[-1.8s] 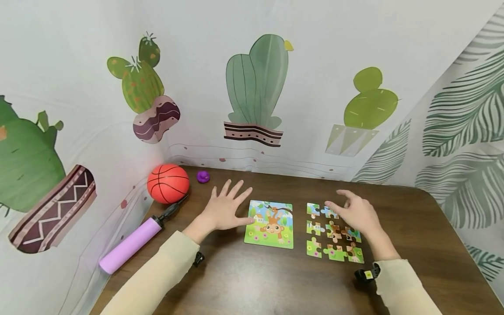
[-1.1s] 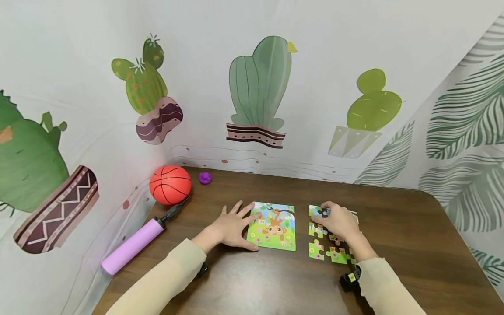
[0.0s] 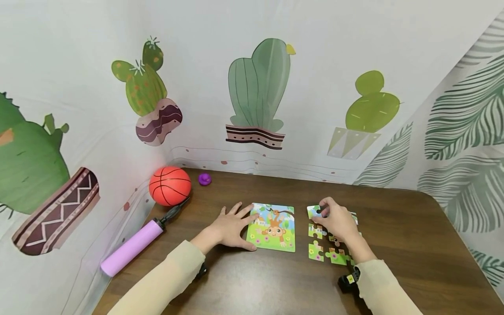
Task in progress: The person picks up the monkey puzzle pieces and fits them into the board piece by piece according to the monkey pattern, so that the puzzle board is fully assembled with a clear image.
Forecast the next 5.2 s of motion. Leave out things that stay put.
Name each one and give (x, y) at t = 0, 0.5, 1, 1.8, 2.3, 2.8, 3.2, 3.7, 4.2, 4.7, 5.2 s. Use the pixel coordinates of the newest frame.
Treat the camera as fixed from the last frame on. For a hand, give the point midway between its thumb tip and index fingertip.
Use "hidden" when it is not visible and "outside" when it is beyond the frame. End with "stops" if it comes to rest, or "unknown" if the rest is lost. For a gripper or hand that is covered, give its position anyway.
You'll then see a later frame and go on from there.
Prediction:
sky and leaves corner puzzle piece: (313, 212) (306, 213) (274, 217) (261, 212) stops
right hand: (318, 212) (312, 211) (282, 216) (270, 213) (312, 208) (338, 214) (336, 212) (336, 214) stops

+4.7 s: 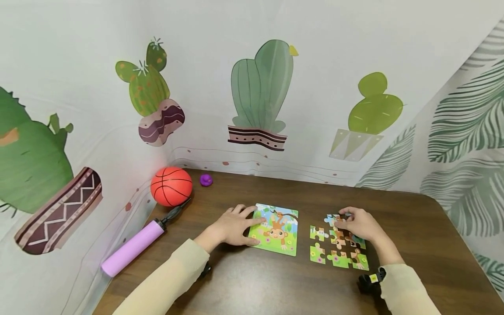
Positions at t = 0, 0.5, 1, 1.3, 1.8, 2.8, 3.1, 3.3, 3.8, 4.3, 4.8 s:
blue branch edge puzzle piece: (334, 220) (334, 219) (334, 219) (334, 219) (335, 219) (331, 218) (325, 216) (316, 215) (286, 217) (273, 214) (273, 215)
right hand: (338, 219) (335, 219) (337, 220) (337, 219) (339, 220) (338, 216) (332, 214) (322, 213) (294, 213) (281, 212) (281, 212)

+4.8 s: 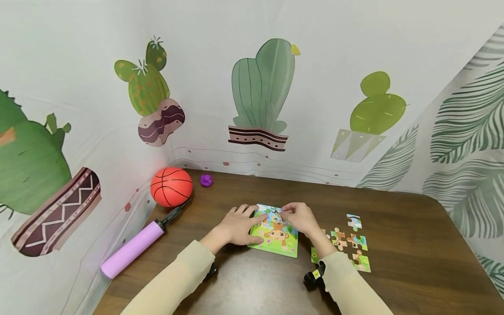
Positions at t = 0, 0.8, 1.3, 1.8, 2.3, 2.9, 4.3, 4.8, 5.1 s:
sky and branch-tip corner puzzle piece: (354, 221) (354, 221) (354, 221) (354, 221) (353, 221) (353, 222) (354, 221) (350, 218) (339, 216)
right hand: (282, 213) (287, 219) (292, 217) (335, 214) (360, 220) (356, 222) (359, 221) (357, 215) (345, 211)

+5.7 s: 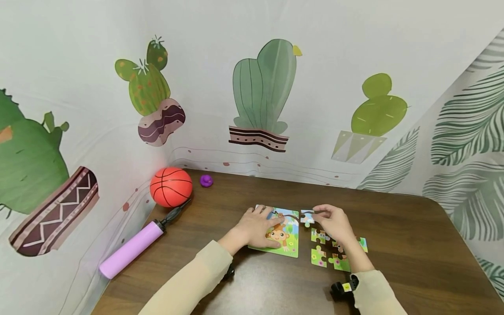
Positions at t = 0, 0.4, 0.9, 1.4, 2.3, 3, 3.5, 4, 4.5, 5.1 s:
sky and branch-tip corner puzzle piece: (308, 217) (292, 218) stops
left hand: (284, 232) (284, 232) (283, 231) (284, 231) (285, 233) (285, 238) (286, 238) (283, 235) (265, 237) (266, 237)
right hand: (314, 213) (300, 214) (297, 215) (295, 215) (315, 214) (323, 234) (323, 240) stops

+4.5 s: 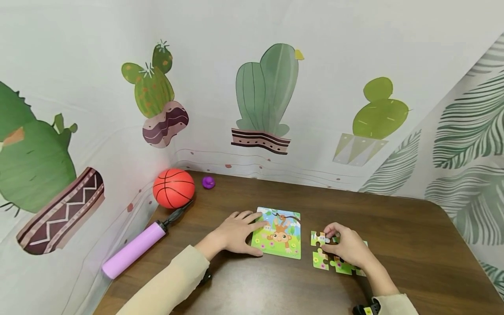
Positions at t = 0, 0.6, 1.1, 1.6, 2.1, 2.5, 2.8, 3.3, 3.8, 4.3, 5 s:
green and white edge puzzle piece: (318, 238) (318, 238) (318, 238) (313, 233) (288, 227) (268, 229) stops
right hand: (324, 241) (324, 241) (323, 239) (321, 233) (295, 227) (276, 228) (272, 228) stops

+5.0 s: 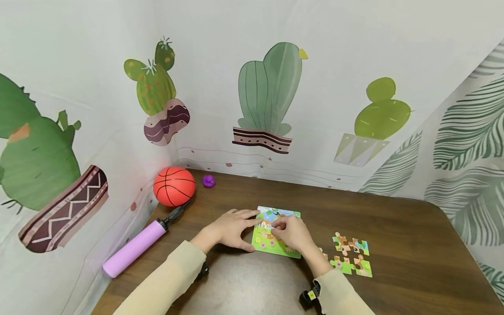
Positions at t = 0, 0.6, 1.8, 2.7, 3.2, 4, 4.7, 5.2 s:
left hand: (260, 235) (261, 237) (263, 236) (268, 240) stops
right hand: (272, 230) (272, 230) (284, 228) (344, 248) (344, 248) (340, 239) (343, 240) (342, 235)

